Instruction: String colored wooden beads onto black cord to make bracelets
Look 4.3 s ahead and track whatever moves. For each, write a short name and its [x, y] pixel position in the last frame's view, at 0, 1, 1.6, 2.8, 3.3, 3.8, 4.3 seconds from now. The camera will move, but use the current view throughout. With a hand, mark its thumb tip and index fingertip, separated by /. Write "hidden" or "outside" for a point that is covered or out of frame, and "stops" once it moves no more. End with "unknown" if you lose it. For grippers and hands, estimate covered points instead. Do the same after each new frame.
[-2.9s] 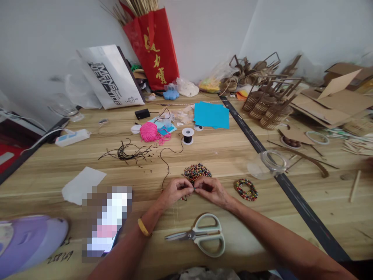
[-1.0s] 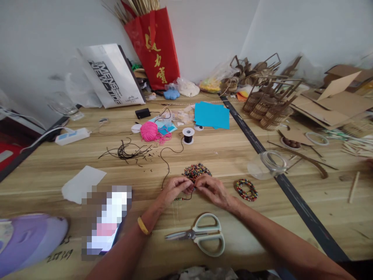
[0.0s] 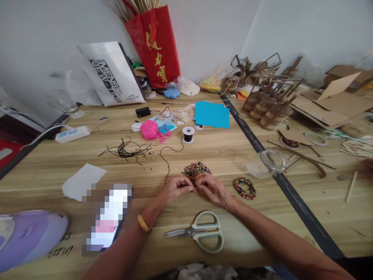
black cord strung with beads: [183, 189] [183, 190] [182, 194] [182, 198] [176, 185] [184, 188] [185, 190]
left hand: [195, 190]/[193, 191] [196, 193]/[193, 191] [189, 190]/[187, 191] [193, 192]/[188, 194] [182, 187]/[184, 190] [195, 190]/[195, 193] [192, 190]/[194, 192]
right hand: [199, 188]/[197, 188] [197, 188]/[197, 190] [203, 178]/[203, 180] [201, 183]/[200, 186] [200, 187]/[197, 189] [199, 185]/[195, 184] [199, 183]/[196, 182]

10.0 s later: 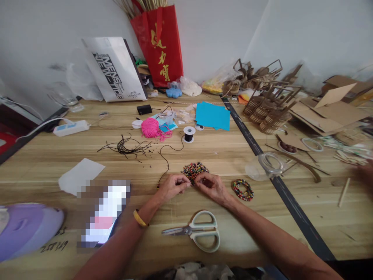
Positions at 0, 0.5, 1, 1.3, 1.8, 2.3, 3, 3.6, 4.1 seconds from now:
right hand: [196, 184]/[196, 184] [196, 185]/[194, 184] [195, 186]/[194, 186] [195, 186]/[194, 186] [195, 187]/[194, 187] [194, 189]/[195, 189] [197, 187]/[197, 188] [199, 183]/[197, 184] [202, 179]/[201, 181]

